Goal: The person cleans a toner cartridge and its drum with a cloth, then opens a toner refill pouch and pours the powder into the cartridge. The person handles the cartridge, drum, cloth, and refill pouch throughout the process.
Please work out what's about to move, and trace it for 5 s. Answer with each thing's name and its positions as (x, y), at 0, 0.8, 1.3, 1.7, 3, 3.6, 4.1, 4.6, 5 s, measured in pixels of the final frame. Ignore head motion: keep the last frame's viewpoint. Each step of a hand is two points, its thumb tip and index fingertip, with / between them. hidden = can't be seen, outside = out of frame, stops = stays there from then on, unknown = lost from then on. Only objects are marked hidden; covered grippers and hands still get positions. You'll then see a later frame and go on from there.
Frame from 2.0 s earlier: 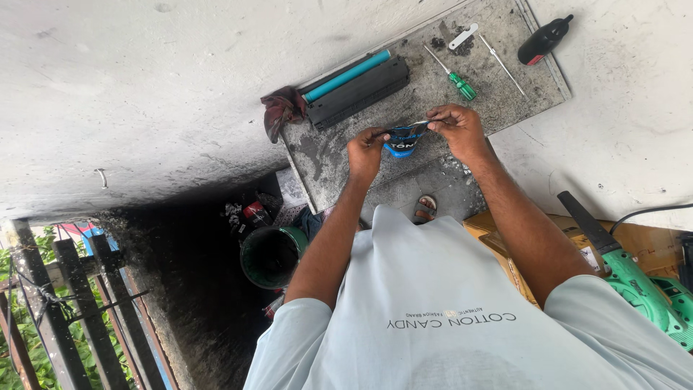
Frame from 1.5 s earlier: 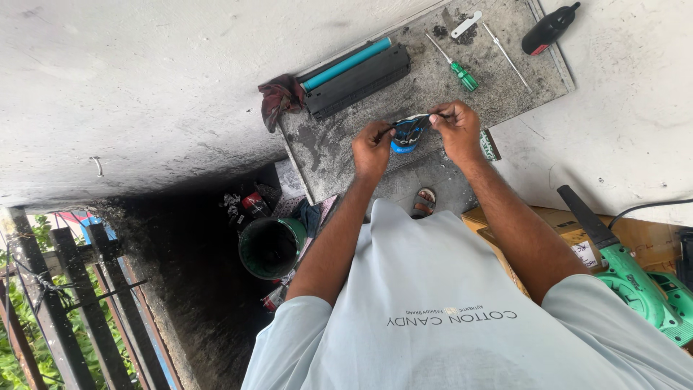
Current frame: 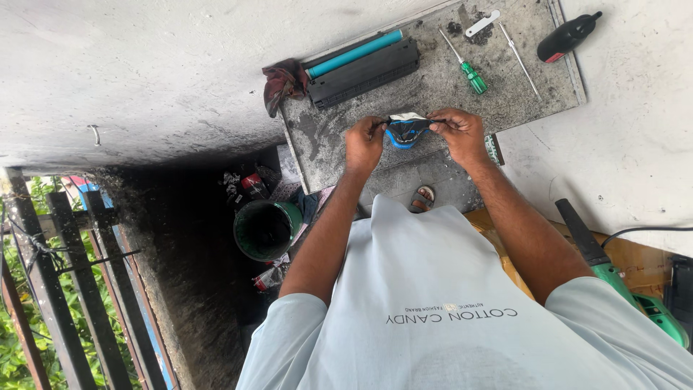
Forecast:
blue and black toner refill pouch: (405, 130) (419, 127) (397, 130) (403, 132) (398, 129) (408, 125) (420, 123) (418, 125) (443, 108)
black toner cartridge: (364, 74) (364, 74) (364, 74) (364, 74) (363, 69) (369, 75) (384, 74) (382, 82) (378, 88)
left hand: (383, 125)/(383, 122) (396, 123)/(395, 117) (378, 133)/(376, 131) (351, 127)/(349, 104) (323, 94)/(320, 73) (331, 110)/(322, 71) (343, 111)/(329, 72) (354, 121)/(333, 85) (353, 129)/(330, 97)
right hand: (431, 127)/(431, 120) (446, 124)/(444, 115) (424, 126)/(424, 118) (424, 127)/(419, 118) (419, 131)/(414, 121) (423, 133)/(420, 120) (422, 136)/(423, 110) (433, 125)/(427, 116) (460, 104)/(454, 95)

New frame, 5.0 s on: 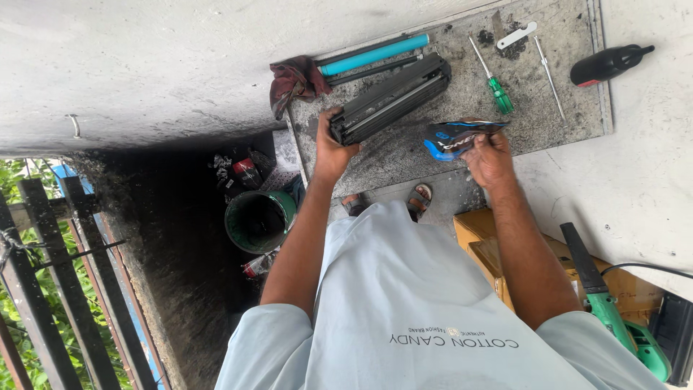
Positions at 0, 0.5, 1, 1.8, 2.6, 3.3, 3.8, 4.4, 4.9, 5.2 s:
blue and black toner refill pouch: (459, 138) (492, 129) (484, 130) (474, 125) (471, 121) (476, 112) (484, 110) (479, 109) stops
black toner cartridge: (390, 100) (398, 118) (408, 127) (412, 129) (416, 128) (416, 121) (422, 119) (420, 113) stops
left hand: (362, 146)/(341, 111) (346, 161)/(342, 128) (356, 165)/(360, 134) (364, 167)/(369, 136) (370, 163)/(374, 135) (367, 160)/(369, 131) (364, 158)/(368, 129) (359, 155)/(361, 125) (356, 147)/(357, 121) (352, 146)/(354, 117)
right hand: (478, 136)/(472, 126) (517, 126)/(514, 116) (506, 125)/(504, 116) (495, 122)/(488, 115) (491, 120)/(486, 115) (503, 109)/(499, 106) (510, 109)/(508, 103) (510, 108)/(510, 102) (508, 109)/(510, 102) (504, 107)/(506, 101)

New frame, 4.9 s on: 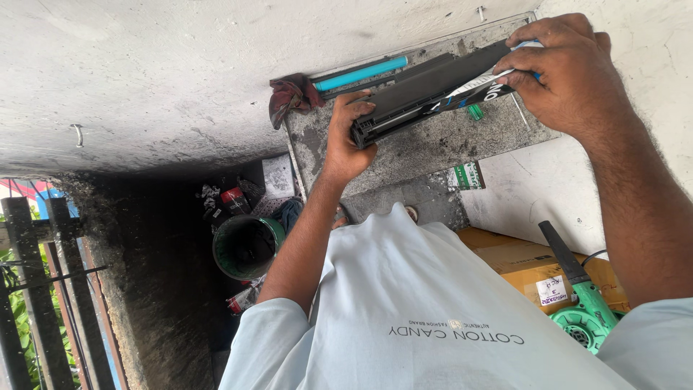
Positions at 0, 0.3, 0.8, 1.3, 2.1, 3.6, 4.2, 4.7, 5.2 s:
blue and black toner refill pouch: (479, 89) (477, 86) (459, 81) (452, 75) (447, 76) (448, 73) (445, 72) (442, 72) (447, 69)
black toner cartridge: (429, 92) (427, 91) (415, 81) (409, 76) (410, 76) (411, 74) stops
left hand: (369, 136)/(372, 105) (366, 135)/(369, 101) (352, 125)/(353, 88) (347, 122)/(347, 82) (351, 121)/(351, 84) (356, 117)/(357, 82) stops
right hand: (505, 84)/(505, 78) (500, 81)/(502, 77) (476, 72)/(479, 68) (468, 63)/(472, 61) (463, 63)/(467, 60) (467, 60)/(470, 56) (462, 60)/(467, 54) (459, 58)/(465, 54) (464, 53)/(472, 48)

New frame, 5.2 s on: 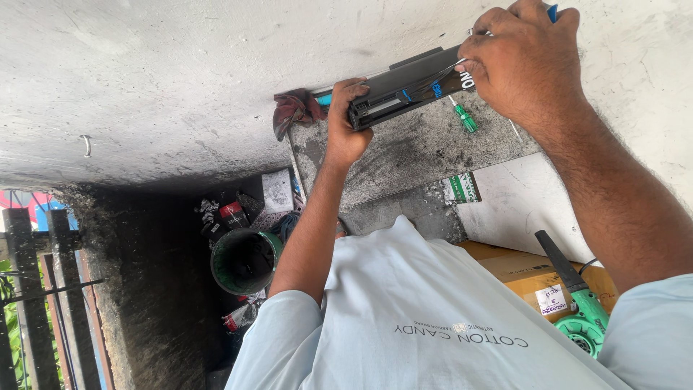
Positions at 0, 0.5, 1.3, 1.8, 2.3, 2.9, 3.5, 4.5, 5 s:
blue and black toner refill pouch: (453, 79) (466, 72) (473, 68) (475, 66) (485, 59) (486, 56) (490, 52) (496, 49) (499, 46)
black toner cartridge: (418, 81) (418, 80) (419, 79) (419, 77) (420, 72) (419, 70) stops
right hand: (469, 64)/(476, 60) (488, 54)/(493, 49) (497, 51)/(502, 46) (497, 48)/(502, 42) (506, 41)/(517, 35) (503, 40)/(515, 30) (507, 37)/(520, 27) (516, 31)/(527, 22) (517, 27)/(530, 22)

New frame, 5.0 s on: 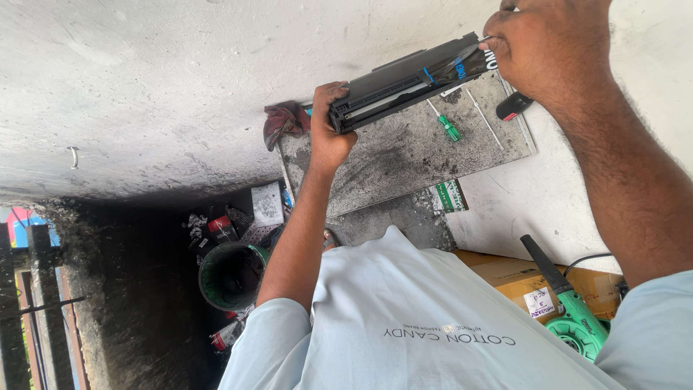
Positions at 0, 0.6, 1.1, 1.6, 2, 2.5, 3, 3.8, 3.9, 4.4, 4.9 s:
blue and black toner refill pouch: (474, 61) (454, 68) (425, 77) (421, 79) (421, 80) (417, 82) (418, 81) (422, 78) (421, 79) (425, 79) (449, 75)
left hand: (350, 131)/(347, 91) (351, 130)/(349, 89) (353, 127)/(351, 87) (365, 117)/(356, 86) (365, 117)/(360, 86) (370, 115)/(361, 87) (372, 113)/(361, 87) (367, 120)/(360, 88) (367, 120)/(361, 87) (363, 120)/(360, 88) (357, 125)/(355, 90)
right hand: (490, 43)/(501, 39) (471, 50)/(476, 44) (437, 59)/(444, 53) (434, 60)/(441, 53) (434, 63)/(442, 55) (433, 64)/(439, 59) (433, 65)/(439, 59) (437, 61)/(445, 54) (434, 63)/(441, 56) (439, 63)/(444, 59) (465, 62)/(467, 58)

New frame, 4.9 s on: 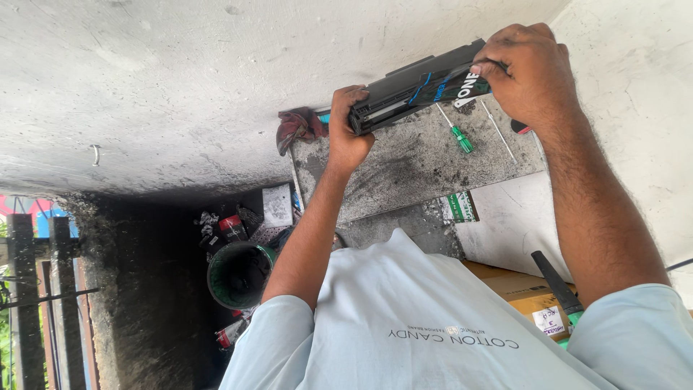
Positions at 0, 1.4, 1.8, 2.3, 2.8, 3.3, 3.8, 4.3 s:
blue and black toner refill pouch: (461, 83) (507, 117) (489, 128) (481, 133) (472, 138) (481, 143) stops
black toner cartridge: (417, 86) (405, 96) (405, 103) (409, 104) (409, 104) (417, 101) (426, 85) (431, 81)
left hand: (367, 129)/(366, 94) (358, 148)/(347, 111) (364, 161)/(350, 123) (365, 161)/(352, 122) (363, 160)/(352, 121) (350, 154)/(347, 114) (379, 131)/(351, 82) (381, 129)/(354, 83)
right hand: (477, 70)/(480, 67) (504, 117)/(506, 106) (483, 126)/(489, 125) (474, 135)/(477, 125) (475, 148)/(480, 119) (505, 80)/(503, 49) (498, 67)/(506, 32) (518, 59)/(538, 27)

